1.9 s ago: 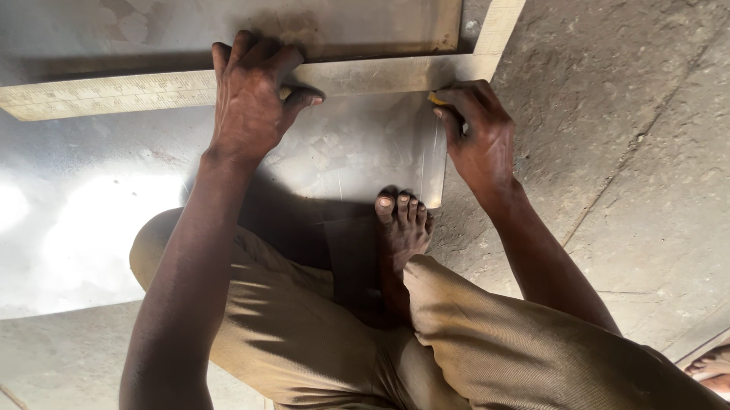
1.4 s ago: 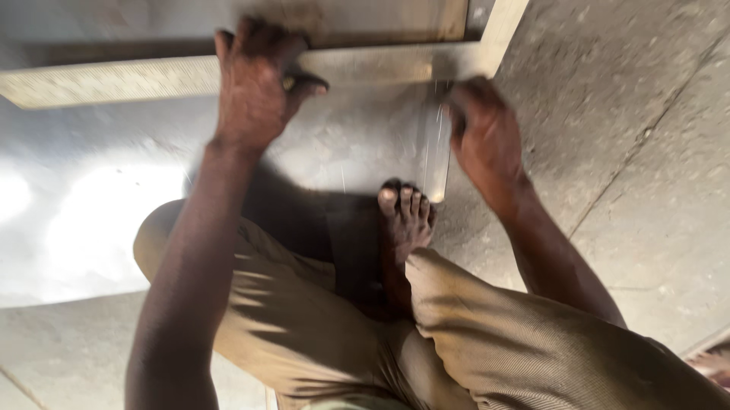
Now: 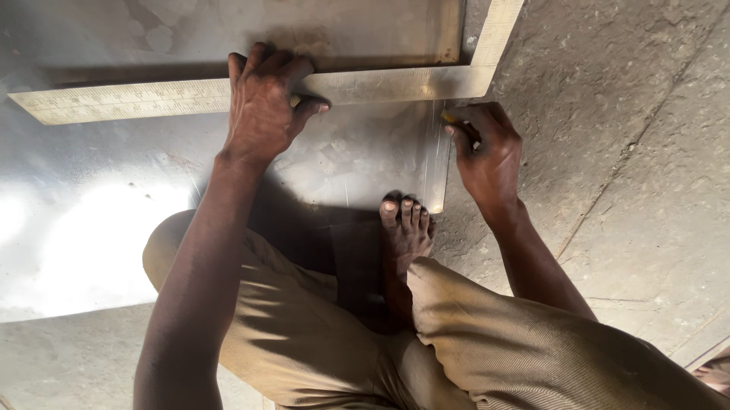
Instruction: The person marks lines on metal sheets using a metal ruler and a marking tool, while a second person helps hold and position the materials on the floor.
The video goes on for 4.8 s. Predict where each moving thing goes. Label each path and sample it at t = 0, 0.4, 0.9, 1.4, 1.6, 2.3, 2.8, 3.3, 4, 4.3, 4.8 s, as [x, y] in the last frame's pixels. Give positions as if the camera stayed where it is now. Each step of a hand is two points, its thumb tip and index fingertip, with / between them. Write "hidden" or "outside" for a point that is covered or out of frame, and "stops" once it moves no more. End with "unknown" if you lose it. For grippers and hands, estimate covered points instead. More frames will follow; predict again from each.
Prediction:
L-shaped metal ruler: [342, 88] [337, 87] [336, 83] [335, 87] [335, 91] [251, 98] [251, 98] [275, 95] [266, 89] stops
yellow marking tool: [453, 120] [422, 107] [421, 141] [420, 106] [423, 109] [368, 148] [375, 146] [231, 141] [218, 134] [220, 140] [211, 138]
left hand: [326, 111]/[310, 75] [327, 109]/[310, 74] [325, 107]/[310, 71] [325, 109]/[310, 72] [325, 110]/[309, 74] [115, 142]/[81, 95] [120, 139]/[91, 99] [114, 140]/[89, 100] [135, 131]/[83, 82] [138, 129]/[95, 89] [133, 133]/[83, 87]
right hand: [451, 122]/[451, 117] [423, 113]/[423, 104] [427, 143]/[419, 141] [422, 113]/[422, 107] [427, 120]/[423, 115] [372, 155]/[374, 153] [379, 148]/[378, 146] [240, 150]/[237, 145] [219, 143]/[220, 133] [226, 149]/[224, 146] [212, 146]/[211, 136]

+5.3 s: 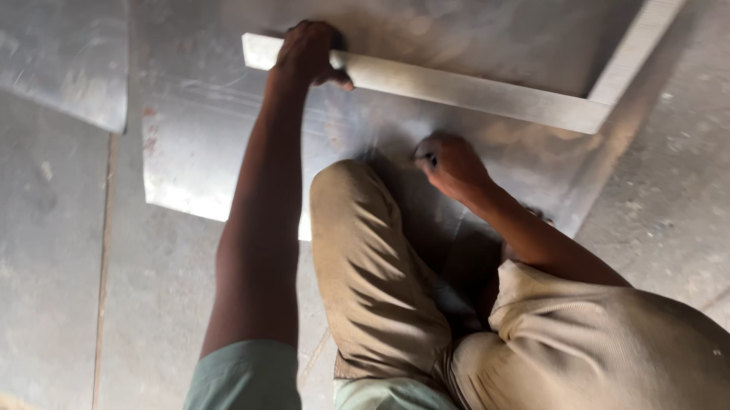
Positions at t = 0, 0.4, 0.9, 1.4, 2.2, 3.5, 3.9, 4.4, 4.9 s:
L-shaped metal ruler: [468, 92] [408, 98] [445, 135] [500, 143] [501, 146] [506, 147] stops
yellow marking tool: [424, 158] [624, 243] [579, 243] [684, 198] [665, 222] [619, 185] [621, 184] [647, 190] [627, 186]
left hand: [347, 89]/[343, 51] [307, 121]/[293, 76] [399, 172]/[367, 136] [444, 163]/[432, 130] [450, 158]/[445, 125] [456, 154]/[455, 124] [454, 153]/[451, 125] stops
right hand: [422, 156]/[424, 153] [609, 233]/[622, 223] [573, 240]/[585, 234] [660, 203]/[671, 198] [666, 218]/[667, 216] [612, 190]/[623, 181] [615, 188]/[625, 181] [638, 193]/[651, 185] [618, 187]/[629, 184]

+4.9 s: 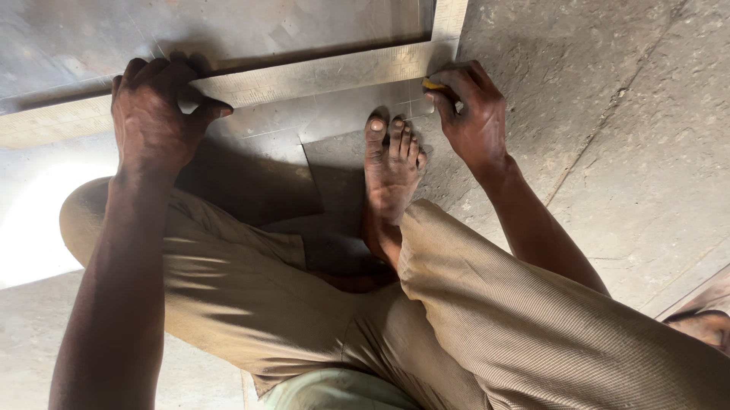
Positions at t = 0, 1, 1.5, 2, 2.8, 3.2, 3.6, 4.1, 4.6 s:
yellow marking tool: [435, 85] [429, 119] [433, 89] [436, 92] [433, 99] [428, 91] [417, 87] [427, 113] [458, 98]
right hand: [428, 89]/[435, 83] [434, 115]/[431, 119] [431, 95]/[433, 88] [431, 98]/[436, 87] [433, 99]/[431, 105] [427, 94]/[427, 87] [420, 93]/[421, 84] [423, 105]/[420, 107] [454, 97]/[454, 90]

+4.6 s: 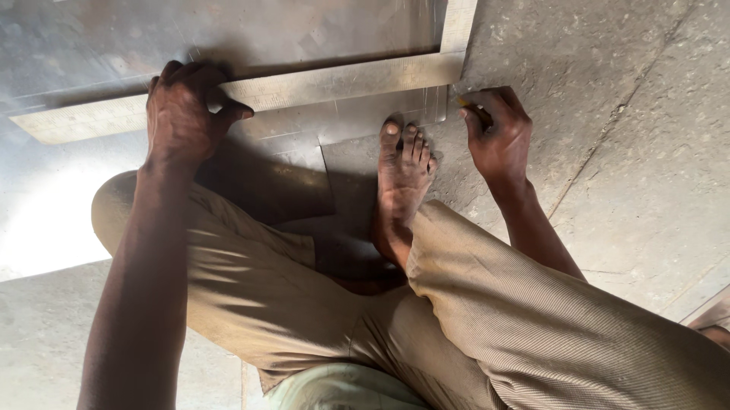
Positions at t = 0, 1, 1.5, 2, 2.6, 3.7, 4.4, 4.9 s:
L-shaped metal ruler: [310, 85] [308, 85] [311, 94] [311, 138] [308, 136] [294, 136] stops
yellow marking tool: [469, 106] [413, 94] [428, 125] [491, 150] [496, 23] [478, 115] [464, 95] outside
left hand: [249, 114]/[229, 75] [249, 113]/[229, 73] [252, 120]/[232, 84] [259, 134]/[240, 131] [261, 129]/[241, 125] [246, 132]/[223, 127] [252, 131]/[233, 125] [252, 130]/[232, 123]
right hand: [465, 105]/[466, 99] [417, 99]/[416, 95] [432, 121]/[432, 119] [494, 146]/[492, 133] [515, 28]/[507, 20] [480, 134]/[483, 106] [470, 114]/[474, 86] outside

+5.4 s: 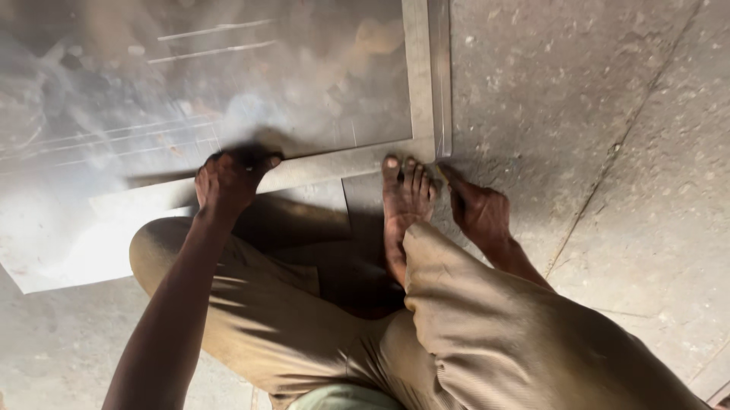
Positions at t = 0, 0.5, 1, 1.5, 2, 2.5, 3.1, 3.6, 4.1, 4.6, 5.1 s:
L-shaped metal ruler: [317, 169] [300, 177] [302, 174] [301, 176] [301, 177] [167, 169] [300, 120] [295, 112] stops
yellow marking tool: [441, 174] [449, 148] [445, 124] [414, 6] [435, 169] [465, 134] [471, 100] [385, 117] [397, 130] [276, 145] [275, 141]
left hand: [278, 163]/[259, 161] [262, 172]/[249, 163] [265, 168]/[252, 161] [265, 168]/[250, 164] [261, 170]/[239, 170] [139, 193]/[102, 205] [259, 162]/[232, 129] [238, 156]/[220, 121] [246, 151]/[231, 119] [242, 149]/[212, 119] [247, 148]/[214, 118]
right hand: [456, 179]/[447, 158] [454, 165]/[452, 144] [451, 139]/[452, 118] [422, 25]/outside [450, 180]/[440, 164] [449, 142]/[464, 139] [479, 101]/[473, 90] [390, 121]/[388, 108] [395, 131]/[391, 122] [276, 151]/[270, 137] [276, 146]/[272, 136]

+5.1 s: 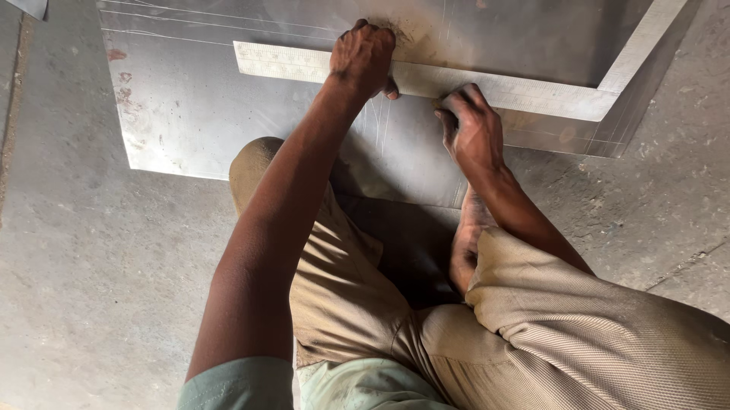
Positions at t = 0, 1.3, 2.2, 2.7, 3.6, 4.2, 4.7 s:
L-shaped metal ruler: [462, 85] [463, 87] [282, 104] [312, 107] [312, 106] [295, 110] [300, 112]
yellow marking tool: [443, 107] [430, 104] [493, 102] [472, 103] outside [478, 119] [470, 89]
left hand: [393, 98]/[381, 54] [394, 96]/[385, 52] [298, 95]/[280, 88] [323, 96]/[305, 94] [326, 91]/[305, 89] [310, 95]/[292, 95] [317, 97]/[291, 97]
right hand: [440, 112]/[444, 101] [430, 111]/[433, 102] [503, 113]/[495, 89] [478, 115]/[479, 100] [467, 4]/outside [470, 139]/[487, 104] [465, 111]/[481, 74]

